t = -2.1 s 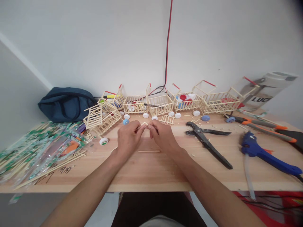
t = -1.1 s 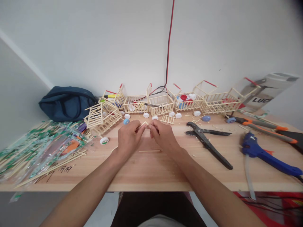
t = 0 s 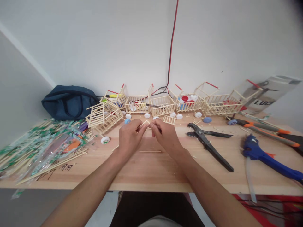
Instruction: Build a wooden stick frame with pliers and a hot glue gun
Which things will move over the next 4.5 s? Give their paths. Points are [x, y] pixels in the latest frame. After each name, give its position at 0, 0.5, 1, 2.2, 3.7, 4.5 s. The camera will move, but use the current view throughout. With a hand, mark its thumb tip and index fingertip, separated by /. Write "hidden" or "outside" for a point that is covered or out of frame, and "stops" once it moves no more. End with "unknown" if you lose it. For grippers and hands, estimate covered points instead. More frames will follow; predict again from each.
L-shaped glued wooden stick pair: [147, 122] [147, 120] [147, 120] [134, 114] [117, 117] [135, 127]
short wooden stick: [149, 128] [149, 128] [149, 128] [149, 128] [154, 132] [159, 133]
left hand: [148, 125]/[142, 131] [145, 123]/[145, 126] [146, 123]/[145, 127] [135, 115]/[134, 116] [122, 108]/[120, 110] [140, 120]/[138, 117]
right hand: [153, 125]/[153, 132] [153, 124]/[153, 130] [152, 124]/[153, 129] [150, 130]/[149, 126] [161, 132]/[160, 134] [158, 125]/[160, 128]

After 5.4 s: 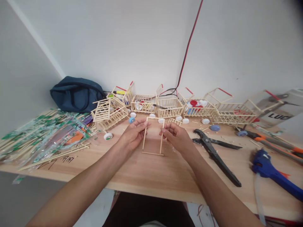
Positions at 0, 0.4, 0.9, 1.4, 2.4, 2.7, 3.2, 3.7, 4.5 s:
L-shaped glued wooden stick pair: [146, 127] [148, 128] [150, 128] [151, 129] [153, 131] [154, 132] [152, 132] [152, 132] [150, 133]
short wooden stick: [162, 137] [163, 136] [167, 136] [170, 143] hidden hidden hidden hidden hidden
left hand: [148, 124]/[146, 121] [150, 123]/[148, 121] [153, 124]/[148, 121] [154, 124]/[150, 121] [155, 124]/[153, 121] [140, 111]/[140, 119] [151, 119]/[148, 117] [155, 124]/[154, 121] [150, 116]/[151, 115]
right hand: [161, 129]/[163, 131] [163, 127]/[163, 132] [166, 130]/[167, 135] [164, 131]/[165, 133] [155, 139]/[155, 143] [155, 138]/[156, 143] [155, 139]/[155, 144] [153, 139]/[154, 144] [152, 141]/[152, 145]

